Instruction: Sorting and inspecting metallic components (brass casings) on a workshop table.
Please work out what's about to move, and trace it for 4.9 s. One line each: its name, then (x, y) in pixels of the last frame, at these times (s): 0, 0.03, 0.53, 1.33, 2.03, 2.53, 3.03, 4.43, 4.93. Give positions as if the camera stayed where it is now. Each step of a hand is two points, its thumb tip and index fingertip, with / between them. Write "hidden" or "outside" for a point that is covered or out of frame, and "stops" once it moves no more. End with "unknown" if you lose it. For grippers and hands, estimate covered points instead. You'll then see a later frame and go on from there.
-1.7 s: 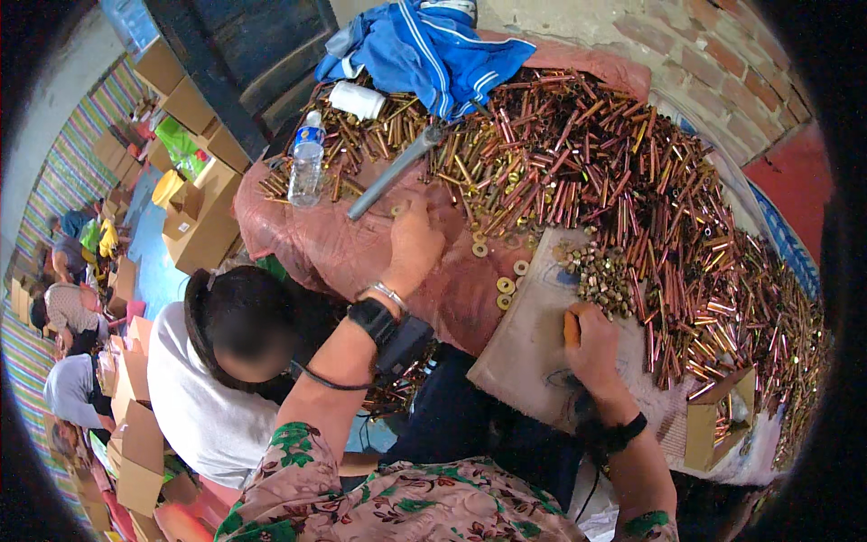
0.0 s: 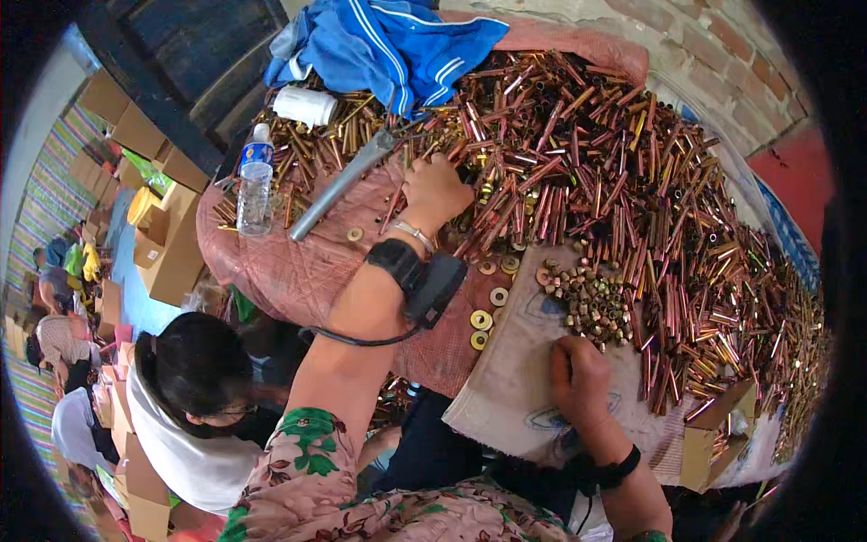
beige towel with blue flower: (542, 373) (542, 373) (542, 373) (542, 373) (542, 373) (552, 388) (555, 383) (548, 374) (547, 377)
bunch of brass bolts: (436, 152) (438, 150) (436, 143) (437, 182) (413, 221) (419, 222) (422, 231) (422, 231) (429, 212)
group of brass washers: (489, 306) (489, 306) (489, 306) (489, 306) (489, 306) (489, 306) (508, 332) (515, 309) (492, 304)
left hand: (462, 186)/(438, 168) (461, 187)/(438, 168) (454, 179)/(438, 157) (440, 210)/(427, 195) (422, 256)/(406, 233) (469, 266)/(471, 243) (535, 308)/(532, 264) (511, 278)/(518, 250) (477, 246)/(477, 236)
right hand: (560, 352)/(563, 348) (560, 352)/(563, 349) (558, 349)/(563, 343) (557, 344)/(562, 338) (546, 368)/(545, 353) (516, 346)/(518, 329) (563, 328)/(564, 317) (556, 326)/(559, 316) (554, 328)/(559, 318)

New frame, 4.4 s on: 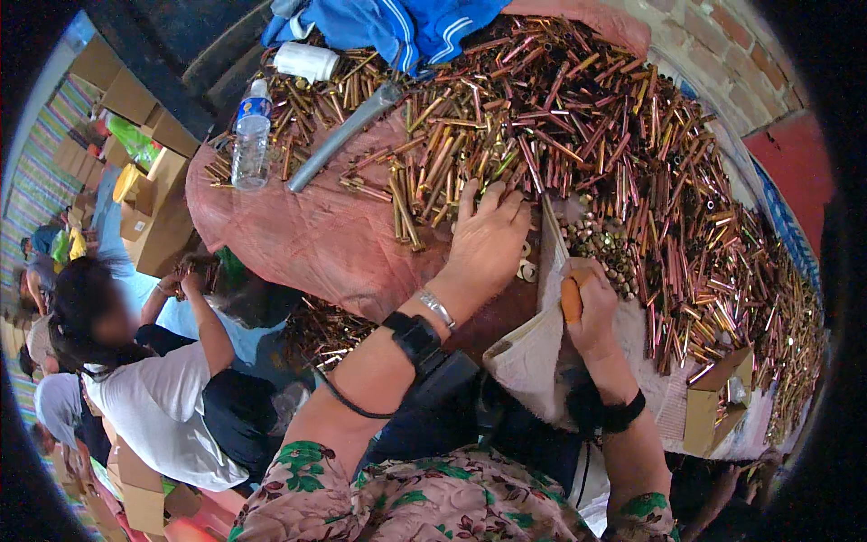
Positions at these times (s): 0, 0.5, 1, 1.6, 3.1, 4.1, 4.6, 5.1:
bunch of brass bolts: (431, 173) (439, 161) (418, 158) (412, 152) (410, 175) stops
group of brass washers: (523, 263) (500, 258) (500, 258) (500, 258) (500, 258) (500, 258) (500, 245) (498, 242)
left hand: (517, 233)/(523, 206) (482, 201)/(482, 191) (458, 191)/(451, 175) (428, 212)/(436, 192) (459, 236)/(457, 219) (477, 250)/(477, 235) (512, 284)/(507, 252) (499, 275)/(505, 247)
right hand: (564, 282)/(567, 271) (562, 283)/(567, 273) (560, 283)/(565, 271) (568, 277)/(567, 267) (559, 274)/(558, 263) (552, 272)/(550, 259) stops

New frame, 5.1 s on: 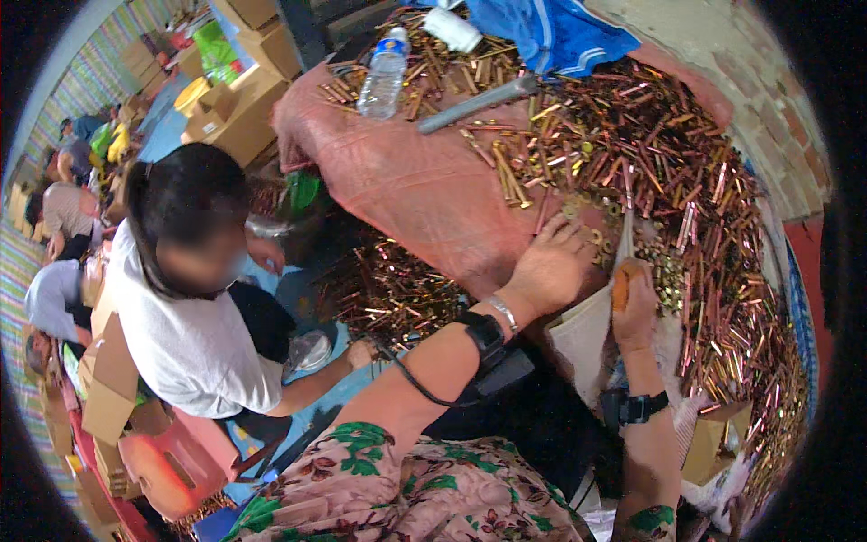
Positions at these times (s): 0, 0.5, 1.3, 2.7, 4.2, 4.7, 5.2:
beige towel with blue flower: (603, 332) (601, 333) (626, 350) (650, 348) stops
brass bolt: hidden hidden (516, 185) (498, 165) (545, 306) (552, 312) (531, 294)
copper-coloured sleeve: hidden hidden hidden (569, 261) (590, 283) (600, 292) (581, 250)
left hand: (583, 266)/(592, 245) (581, 260)/(587, 239) (530, 229)/(526, 218) (523, 193)/(492, 182) (528, 315)/(538, 311) (532, 321)/(542, 317) (513, 308)/(517, 299)
right hand: (622, 276)/(625, 268) (614, 275)/(619, 271) (606, 275)/(609, 269) (589, 249)/(589, 237) (613, 270)/(609, 266) (623, 282)/(621, 273) (569, 263)/(589, 252)

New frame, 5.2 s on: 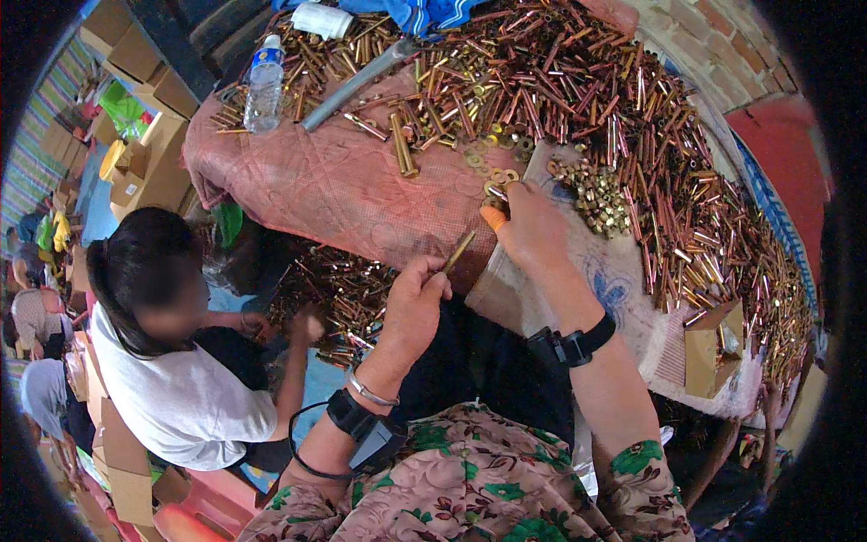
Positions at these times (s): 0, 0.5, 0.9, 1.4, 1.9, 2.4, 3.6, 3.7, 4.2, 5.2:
brass bolt: (457, 255) (464, 258) (477, 264) (484, 278) (504, 272) (516, 281) (511, 310) (510, 314) (514, 313) (486, 310)
copper-coloured sleeve: (499, 195) (517, 208) (517, 229) (518, 246) (508, 266) (515, 281) (512, 308) (511, 312) (516, 312) (489, 308)
small brass nut: hidden hidden hidden hidden hidden (589, 212) (542, 295) (539, 300) (538, 303) (515, 298)
left hand: (443, 275)/(445, 264) (449, 278)/(455, 269) (465, 283)/(473, 275) (472, 296)/(480, 287) (486, 274)/(497, 276) (501, 291)/(503, 296) (496, 321)/(498, 320) (494, 327)/(495, 324) (497, 323)/(494, 317) (477, 319)/(475, 311)
right hand: (489, 212)/(509, 194) (503, 225)/(503, 218) (504, 246)/(495, 241) (540, 218)/(529, 211) (495, 290)/(488, 274) (590, 226)/(595, 215) (549, 300)/(544, 283) (543, 303)/(540, 292) (541, 290)/(538, 292) (516, 290)/(520, 290)

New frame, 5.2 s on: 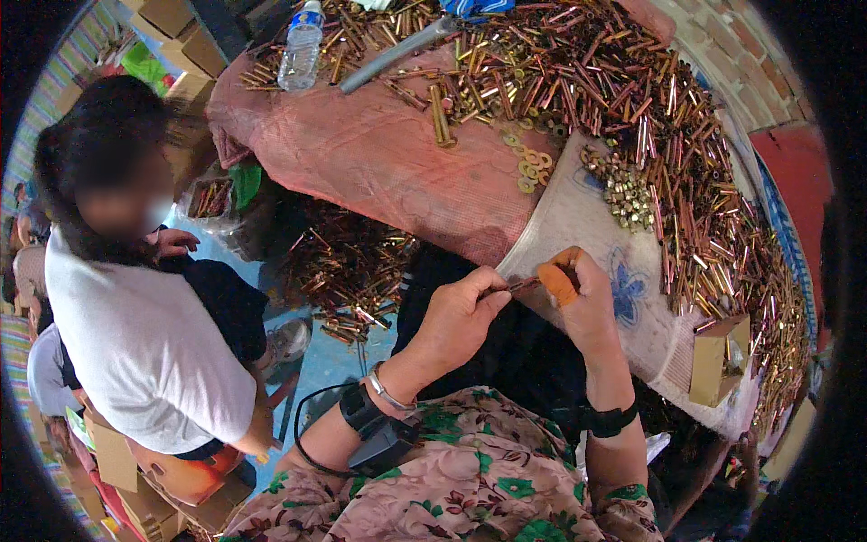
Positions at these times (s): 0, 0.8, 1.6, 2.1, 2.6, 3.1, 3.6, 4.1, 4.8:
brass bolt: (446, 122) (446, 122) (495, 196) (561, 185) (550, 192) (530, 201) (532, 204) (522, 193) (506, 179)
brass washer: hidden hidden hidden hidden hidden (506, 185) (517, 192) (525, 203) (525, 219)
left hand: (502, 295)/(501, 288) (403, 197)/(394, 181) (490, 220)/(488, 218) (514, 188)/(506, 169) (503, 180)/(494, 173) (499, 183)/(495, 178) (514, 193)/(508, 188) (524, 188)/(529, 190) (504, 171)/(518, 175)
right hand: (543, 271)/(546, 271) (570, 200)/(574, 193) (553, 213)/(558, 202) (559, 205)/(559, 199) (557, 211)/(559, 198) (543, 220)/(545, 204) (540, 223)/(544, 206) (536, 220)/(542, 197) (551, 206)/(559, 177)

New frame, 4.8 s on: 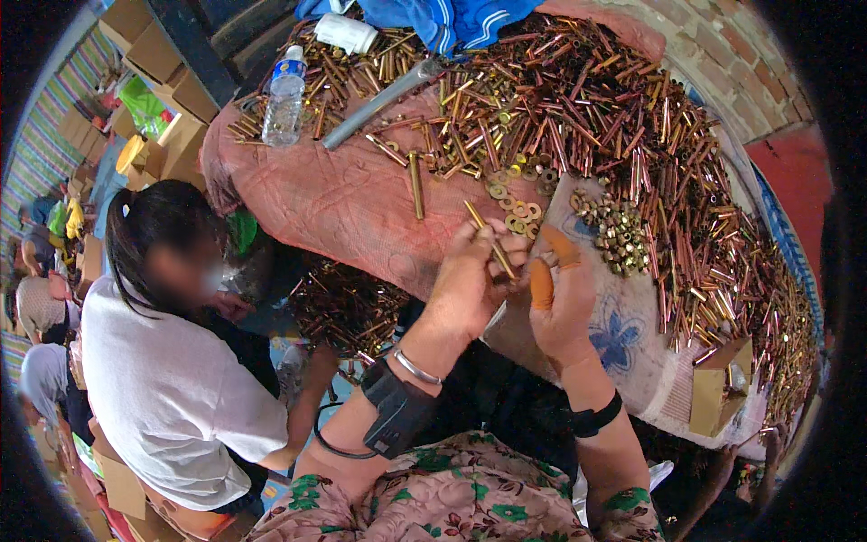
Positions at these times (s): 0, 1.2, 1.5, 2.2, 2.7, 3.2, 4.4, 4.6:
brass bolt: (490, 238) (510, 254) (519, 284) (543, 291) (541, 292) (539, 295) (518, 326) (515, 329)
copper-coloured sleeve: hidden (529, 252) (582, 245) (537, 288) (537, 291) (536, 294) (518, 323) (515, 326)
small brass nut: hidden hidden hidden hidden (617, 251) (599, 264) (544, 313) (537, 317)
left hand: (489, 228)/(503, 231) (525, 278)/(530, 281) (520, 309)/(524, 310) (527, 307)/(533, 316) (532, 304)/(537, 307) (531, 310)/(533, 313) (506, 338)/(506, 329) (502, 340)/(503, 329)
right hand: (537, 264)/(545, 234) (542, 256)/(541, 243) (587, 250)/(579, 234) (524, 303)/(527, 298) (616, 263)/(622, 253) (597, 272)/(604, 255) (543, 303)/(549, 306) (535, 304)/(547, 308)

